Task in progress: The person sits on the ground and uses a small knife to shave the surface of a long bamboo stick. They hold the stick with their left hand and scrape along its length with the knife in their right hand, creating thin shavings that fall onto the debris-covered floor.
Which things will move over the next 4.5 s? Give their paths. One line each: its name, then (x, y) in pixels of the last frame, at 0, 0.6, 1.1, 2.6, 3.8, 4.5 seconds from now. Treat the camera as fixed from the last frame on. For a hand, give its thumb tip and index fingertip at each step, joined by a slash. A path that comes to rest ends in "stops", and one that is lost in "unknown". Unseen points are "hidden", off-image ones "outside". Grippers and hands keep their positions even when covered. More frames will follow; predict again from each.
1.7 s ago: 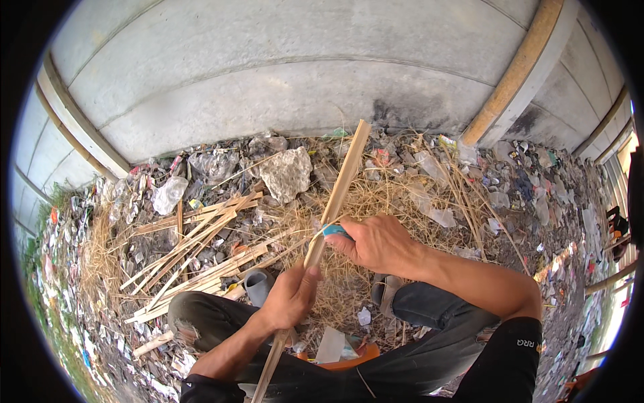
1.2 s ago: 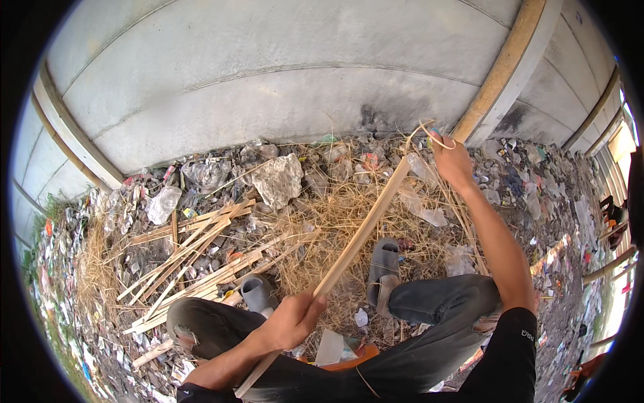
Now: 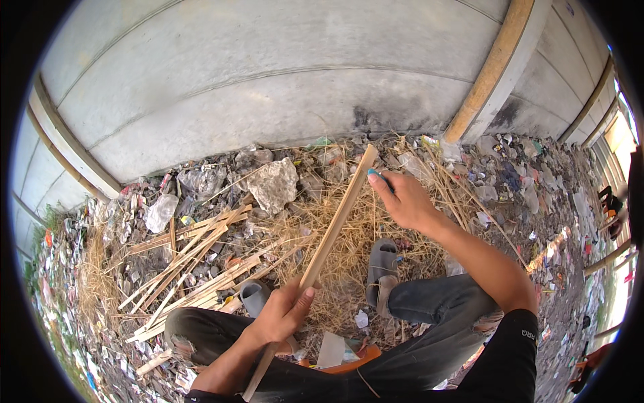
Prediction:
long flat bamboo stick: (320, 258) (328, 260) (328, 260) (345, 251) (335, 241) (322, 237)
blue utility knife: (379, 178) (395, 159) (408, 174) (406, 166) (387, 160) (341, 209)
left hand: (313, 291)/(313, 296) (313, 303)/(304, 306) (311, 296)/(317, 304) (315, 303)/(321, 304) (311, 293)/(322, 275) (307, 287)/(318, 266)
right hand: (368, 178)/(377, 192) (392, 157)/(405, 183) (388, 168)/(395, 179) (404, 159)/(418, 186) (381, 160)/(390, 192) (347, 197)/(361, 219)

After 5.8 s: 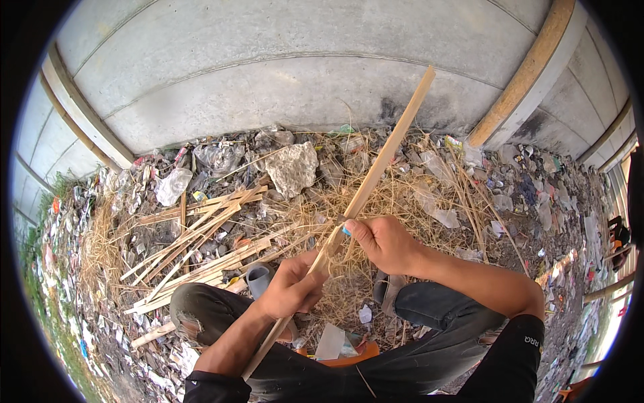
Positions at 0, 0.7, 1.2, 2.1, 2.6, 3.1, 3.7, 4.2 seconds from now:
long flat bamboo stick: (339, 232) (335, 229) (340, 234) (332, 215) (344, 237) (372, 246) (346, 232) (355, 236)
blue utility knife: (347, 231) (344, 232) (360, 215) (382, 226) (350, 261) (450, 142) (366, 226) (419, 181)
left hand: (325, 271)/(334, 266) (324, 272)/(334, 260) (333, 270)/(327, 236) (315, 261)/(327, 249) (330, 268)/(339, 272) (330, 303)/(343, 290) (324, 289)/(334, 276) (323, 288)/(332, 264)
right hand: (347, 224)/(354, 242) (343, 227)/(354, 247) (339, 230)/(364, 243) (373, 229)/(384, 239) (344, 271)/(362, 266) (441, 147)/(435, 158) (371, 221)/(387, 224) (422, 186)/(423, 213)

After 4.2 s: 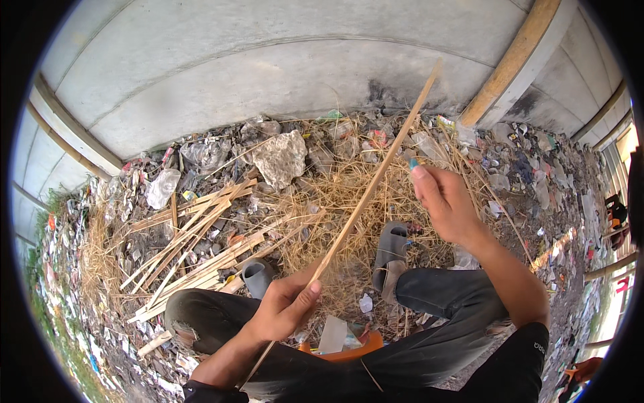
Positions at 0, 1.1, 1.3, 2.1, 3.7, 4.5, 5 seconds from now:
long flat bamboo stick: (348, 228) (331, 224) (331, 216) (343, 214) (331, 213) (408, 250) (382, 239)
blue utility knife: (415, 166) (472, 123) (427, 155) (354, 237) (343, 237) (440, 157) (479, 120)
left hand: (318, 286)/(326, 259) (300, 277)/(314, 255) (304, 274)/(316, 243) (337, 252)/(341, 226) (322, 269)/(317, 239) (333, 323)/(340, 295) (330, 289)/(348, 286)
right hand: (417, 172)/(420, 199) (470, 124)/(464, 152) (412, 157)/(405, 170) (346, 247)/(368, 247) (341, 236)/(366, 236) (483, 132)/(479, 158) (481, 119)/(472, 131)

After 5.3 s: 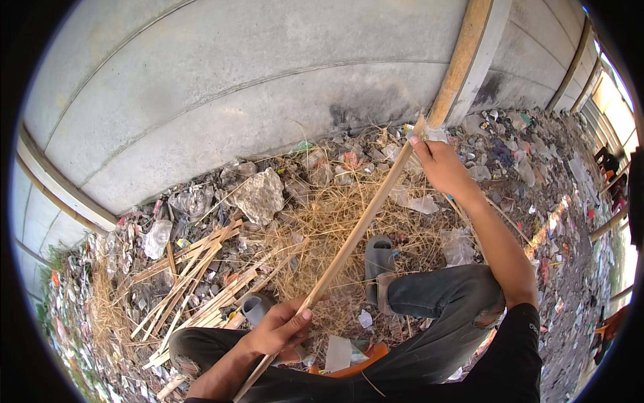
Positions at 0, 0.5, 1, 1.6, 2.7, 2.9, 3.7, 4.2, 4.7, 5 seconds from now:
long flat bamboo stick: (345, 252) (325, 237) (309, 241) (282, 234) (279, 238) (289, 230) (330, 241) (386, 307) (358, 364) (308, 338)
blue utility knife: (416, 141) (376, 139) (347, 145) (286, 237) (308, 254) (310, 232) (482, 146) (501, 200) (527, 226) (441, 186)
left hand: (310, 310)/(325, 300) (303, 301)/(302, 274) (300, 290)/(292, 260) (290, 276)/(285, 248) (292, 278)/(269, 245) (290, 275)/(278, 248) (290, 337)/(292, 307) (291, 383)/(298, 372) (286, 399)/(297, 393) (273, 384)/(287, 378)
right hand: (415, 137)/(425, 161) (369, 152)/(380, 178) (337, 162)/(351, 181) (286, 233)/(313, 243) (297, 271)/(319, 262) (297, 249)/(325, 247) (483, 110)/(473, 131) (487, 174)/(483, 176) (531, 181)/(512, 177) (404, 162)/(402, 147)

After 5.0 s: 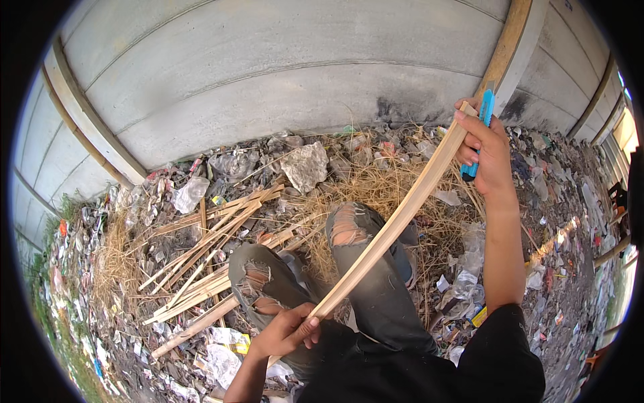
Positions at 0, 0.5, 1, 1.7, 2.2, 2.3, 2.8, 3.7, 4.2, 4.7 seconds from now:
long flat bamboo stick: (378, 247) (365, 242) (427, 284) (386, 285) (330, 298) (324, 299) (316, 306) (286, 340) (320, 299) (304, 312)
blue utility knife: (479, 131) (435, 139) (533, 212) (430, 246) (372, 248) (345, 270) (324, 303) (391, 235) (354, 256) (357, 241)
left hand: (316, 320)/(326, 319) (318, 320)/(320, 324) (348, 336)/(344, 333) (358, 342)/(344, 331) (327, 328)/(317, 309) (324, 320)/(315, 302) (318, 315)/(311, 307) (276, 386)/(266, 377) (304, 332)/(299, 323) (286, 353)/(280, 341)
right hand: (460, 112)/(457, 108) (418, 121)/(411, 115) (519, 190)/(512, 181) (411, 250)/(407, 253) (366, 258)/(366, 266) (345, 277)/(350, 282) (322, 306)/(336, 307) (383, 239)/(380, 252) (337, 263)/(338, 264) (354, 244)/(359, 248)

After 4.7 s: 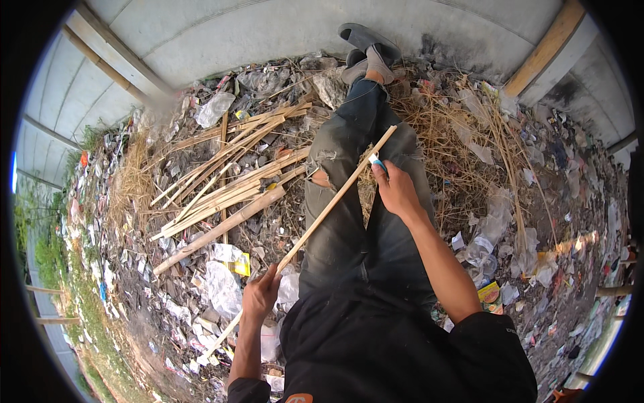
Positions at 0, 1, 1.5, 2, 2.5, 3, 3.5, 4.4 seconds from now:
long flat bamboo stick: (308, 234) (320, 220) (319, 221) (320, 224) (322, 226) (321, 223) (324, 227) (327, 222)
blue utility knife: (378, 164) (362, 172) (361, 168) (335, 215) (348, 206) (364, 202) (345, 208) (340, 219)
left hand: (279, 277)/(275, 263) (314, 239)/(309, 231) (317, 234)/(311, 234) (319, 233)/(314, 232) (325, 234)/(315, 226) (323, 233)/(316, 223) (330, 232)/(320, 219) (332, 229)/(322, 217)
right hand: (374, 166)/(379, 173) (359, 173)/(364, 188) (355, 171)/(359, 187) (332, 213)/(340, 227) (329, 210)/(349, 218) (347, 204)/(359, 211) (346, 203)/(356, 213) (337, 220)/(350, 233)

